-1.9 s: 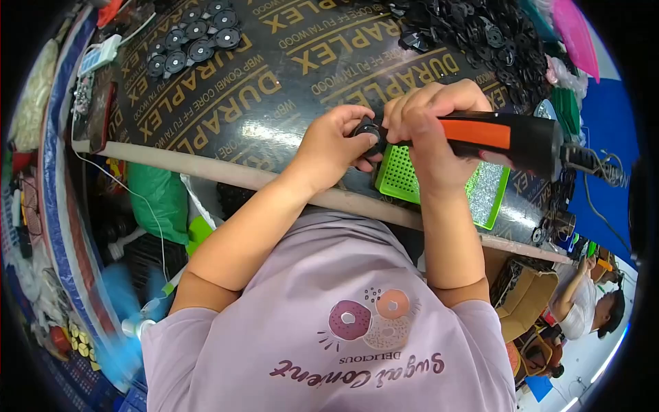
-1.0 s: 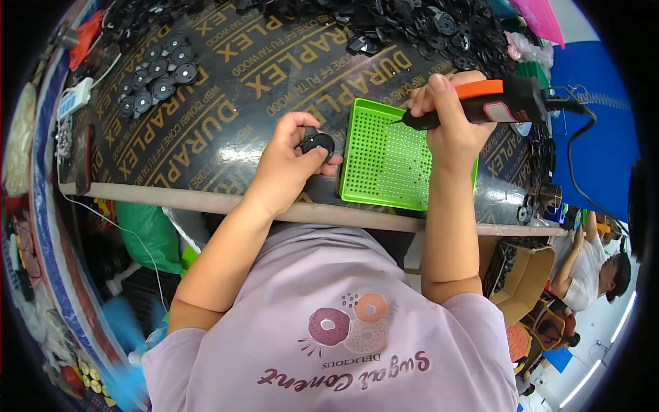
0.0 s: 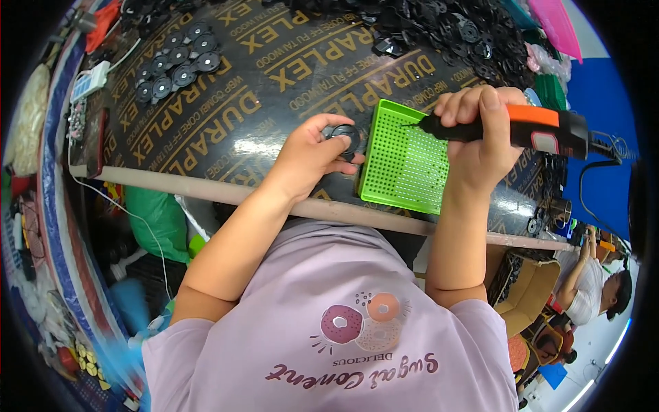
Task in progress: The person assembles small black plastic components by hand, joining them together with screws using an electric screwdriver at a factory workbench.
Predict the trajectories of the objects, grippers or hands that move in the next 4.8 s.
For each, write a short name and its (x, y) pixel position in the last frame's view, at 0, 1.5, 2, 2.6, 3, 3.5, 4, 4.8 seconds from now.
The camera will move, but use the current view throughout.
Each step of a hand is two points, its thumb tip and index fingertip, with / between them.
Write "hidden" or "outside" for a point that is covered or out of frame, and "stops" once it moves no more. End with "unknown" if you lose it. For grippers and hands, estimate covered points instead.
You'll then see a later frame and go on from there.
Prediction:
black and orange electric screwdriver: (513, 127) (512, 116) (501, 112) (483, 119) (461, 119) (448, 141) (504, 112) (486, 116)
round black plastic component: (343, 139) (334, 141) (337, 138) (342, 141) (344, 140) (343, 139) (265, 240) hidden
left hand: (349, 139)/(352, 125) (338, 138)/(337, 119) (341, 136)/(341, 123) (344, 137)/(351, 124) (346, 138)/(352, 127) (344, 137)/(350, 126) (265, 242)/(281, 238) (168, 153)/(170, 152)
right hand: (482, 92)/(494, 97) (466, 86)/(474, 97) (447, 88)/(459, 96) (423, 94)/(431, 100) (383, 104)/(405, 106) (369, 125)/(395, 123) (459, 85)/(465, 95) (447, 91)/(459, 101)

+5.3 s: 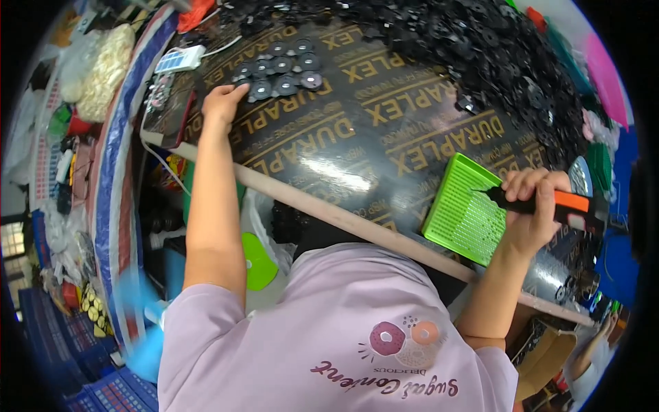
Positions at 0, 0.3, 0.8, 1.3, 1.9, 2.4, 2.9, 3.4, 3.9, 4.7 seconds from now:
black and orange electric screwdriver: (554, 206) (556, 204) (534, 195) (509, 186) (495, 191) (551, 204) (547, 187) (552, 191) (522, 190) (512, 206)
round black plastic component: (241, 90) (218, 99) (414, 187) (414, 187) (413, 189) (411, 189) (417, 188) (416, 188) (418, 190) (421, 193)
left hand: (244, 86)/(234, 90) (220, 96)/(209, 101) (416, 188)/(420, 168) (418, 189)/(423, 172) (418, 191)/(424, 175) (415, 191)/(420, 173) (416, 185)/(415, 173) (418, 187)/(422, 175) unknown
right hand: (545, 183)/(543, 186) (537, 176)/(541, 181) (494, 165)/(512, 166) (450, 163)/(475, 162) (436, 174)/(456, 172) (516, 175)/(533, 177) (514, 159)/(524, 167) (524, 161)/(532, 171) (466, 163)/(489, 165) (452, 192)/(476, 183)

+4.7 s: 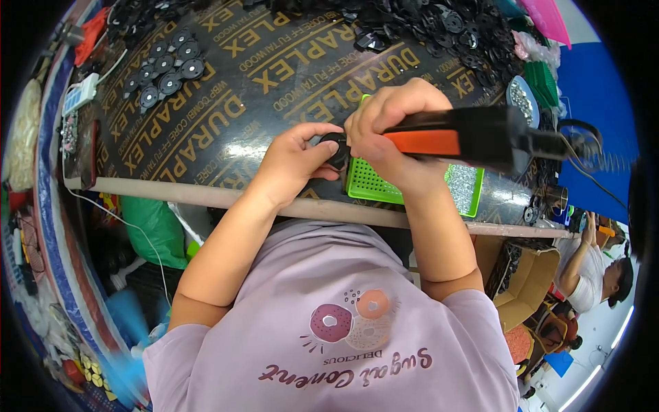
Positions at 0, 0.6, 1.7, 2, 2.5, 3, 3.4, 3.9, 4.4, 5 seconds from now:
black and orange electric screwdriver: (443, 138) (503, 111) (472, 127) (441, 120) (430, 113) (457, 147) (490, 110) (482, 108) (496, 124) (500, 135)
round black plastic component: (334, 149) (320, 137) (330, 144) (331, 145) (330, 145) (333, 148) (255, 237) hidden hidden hidden
round black plastic component: (149, 97) (149, 97) (149, 97) (149, 97) (149, 97) (149, 97) (149, 97) (149, 97) (149, 97) (125, 115)
left hand: (337, 143)/(342, 131) (323, 137)/(328, 121) (335, 140)/(340, 126) (338, 140)/(341, 126) (336, 141)/(341, 130) (337, 144)/(341, 129) (256, 237)/(270, 231) (223, 237)/(223, 225) (121, 126)/(117, 124) (143, 105)/(132, 105)
right hand: (357, 140)/(386, 121) (454, 81)/(461, 89) (404, 104)/(432, 99) (352, 116)/(388, 103) (349, 124)/(378, 111) (385, 162)/(405, 127) (434, 81)/(445, 88) (431, 84)/(445, 92) (471, 96)/(478, 103) (466, 108)/(475, 111)

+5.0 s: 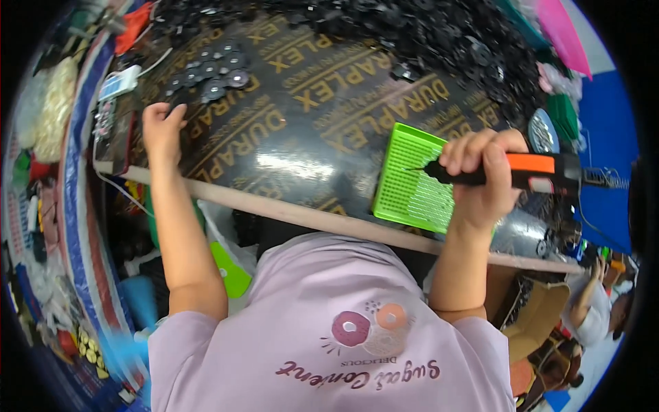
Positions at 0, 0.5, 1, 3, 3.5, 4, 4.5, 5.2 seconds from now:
black and orange electric screwdriver: (515, 171) (483, 167) (466, 172) (494, 177) (490, 175) (466, 163) (441, 173) (493, 191)
round black plastic component: (171, 111) (365, 170) (366, 172) (357, 170) stops
left hand: (188, 105)/(176, 102) (373, 177)/(379, 159) (375, 175)/(381, 160) (376, 173)/(380, 165) (375, 175)/(382, 162) (370, 173)/(370, 155) (368, 170)/(370, 155) (365, 170)/(369, 150)
right hand: (487, 145)/(495, 148) (424, 142)/(449, 143) (399, 154)/(427, 150) (479, 153)/(482, 154) (465, 151)/(473, 154) (401, 142)/(426, 139) (372, 153)/(394, 148) (433, 150)/(454, 149)

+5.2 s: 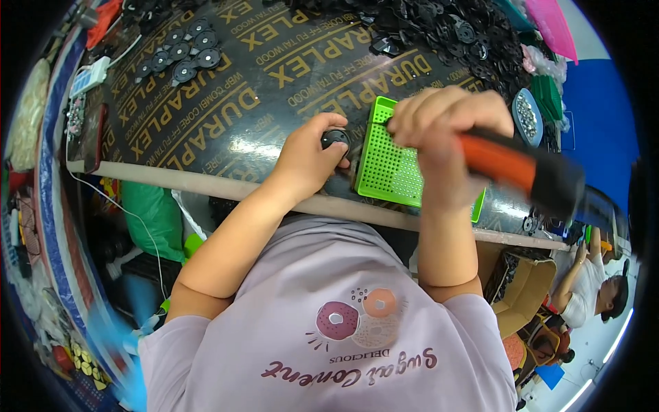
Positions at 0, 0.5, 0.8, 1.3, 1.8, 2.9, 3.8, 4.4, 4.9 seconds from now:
black and orange electric screwdriver: (489, 161) (491, 114) (490, 114) (493, 116) (484, 126) (441, 134) (519, 135) (501, 130) (492, 134)
round black plastic component: (336, 141) (341, 145) (342, 145) (346, 142) (345, 141) (344, 140) (348, 145) (345, 140) (348, 137)
left hand: (343, 146)/(346, 126) (347, 147)/(353, 121) (348, 147)/(349, 120) (347, 144)/(347, 118) (345, 144)/(350, 121) (349, 139)/(352, 115) (350, 142)/(346, 126) (349, 135)/(350, 125) (351, 135)/(351, 125)
right hand: (422, 117)/(444, 116) (448, 87)/(457, 99) (450, 89)/(459, 101) (450, 90)/(458, 100) (442, 97)/(458, 95) (353, 124)/(383, 109) (482, 105)/(491, 114) (461, 103)/(472, 114) (450, 102)/(468, 106)

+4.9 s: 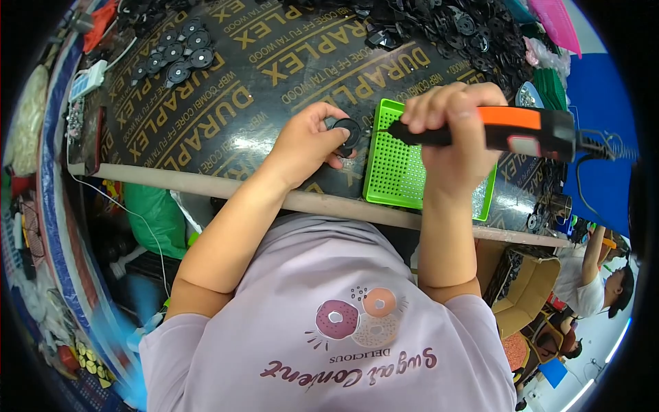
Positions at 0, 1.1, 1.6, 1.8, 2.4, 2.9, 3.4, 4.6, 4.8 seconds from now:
black and orange electric screwdriver: (492, 130) (473, 145) (507, 140) (510, 149) (513, 143) (501, 131) (509, 130) (462, 135) (454, 160)
round black plastic component: (345, 134) (349, 134) (223, 202) hidden hidden hidden hidden hidden hidden
round black plastic component: (178, 73) (178, 73) (178, 73) (178, 73) (170, 74) (339, 144) (349, 142) stops
left hand: (348, 132)/(347, 122) (348, 136)/(348, 123) (230, 228)/(234, 215) (203, 154)/(203, 153) (174, 82)/(162, 90) (339, 144)/(344, 128) (355, 145)/(362, 128) stops
right hand: (446, 96)/(466, 100) (394, 133)/(426, 115) (481, 124)/(482, 123) (484, 131)/(486, 129) (470, 111)/(488, 119) (457, 101)/(475, 109) (475, 99)/(483, 107) (381, 112)/(414, 109) (376, 155)/(406, 131)

